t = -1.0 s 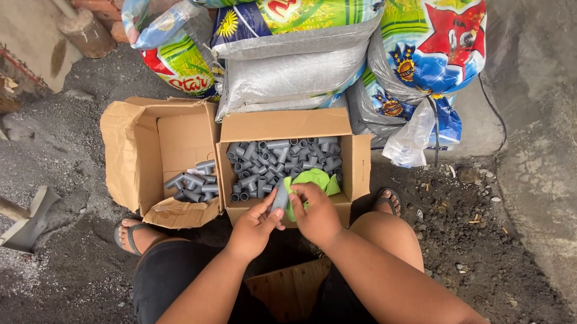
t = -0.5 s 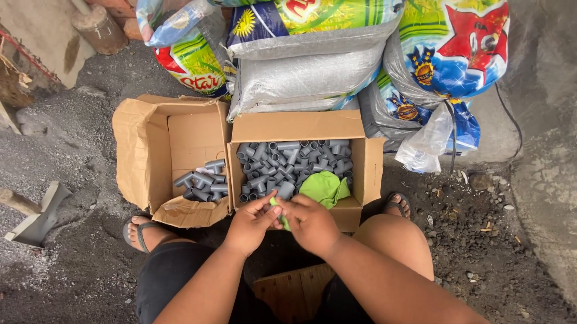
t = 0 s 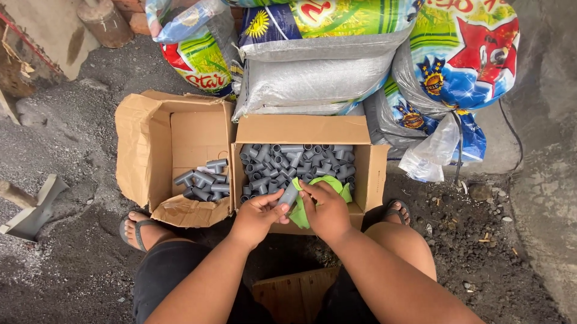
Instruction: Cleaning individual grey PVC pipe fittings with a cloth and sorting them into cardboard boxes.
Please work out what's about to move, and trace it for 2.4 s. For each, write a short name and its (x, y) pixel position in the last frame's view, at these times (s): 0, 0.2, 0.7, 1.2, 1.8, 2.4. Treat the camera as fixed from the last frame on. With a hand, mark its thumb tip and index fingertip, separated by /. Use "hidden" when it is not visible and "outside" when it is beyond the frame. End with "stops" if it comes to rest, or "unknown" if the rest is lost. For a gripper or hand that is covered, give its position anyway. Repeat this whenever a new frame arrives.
grey PVC tee fitting: (288, 195) (290, 182) (282, 187) (287, 185) (285, 190) (289, 188)
left hand: (287, 207)/(282, 192) (285, 200)/(278, 183) (285, 200)/(275, 189) (282, 199)/(274, 193) (271, 191)/(275, 188) (290, 205)/(282, 188)
right hand: (306, 192)/(300, 181) (291, 200)/(286, 194) (304, 194)/(292, 180) (289, 202)/(280, 197) (301, 195)/(292, 184) (300, 191)/(299, 182)

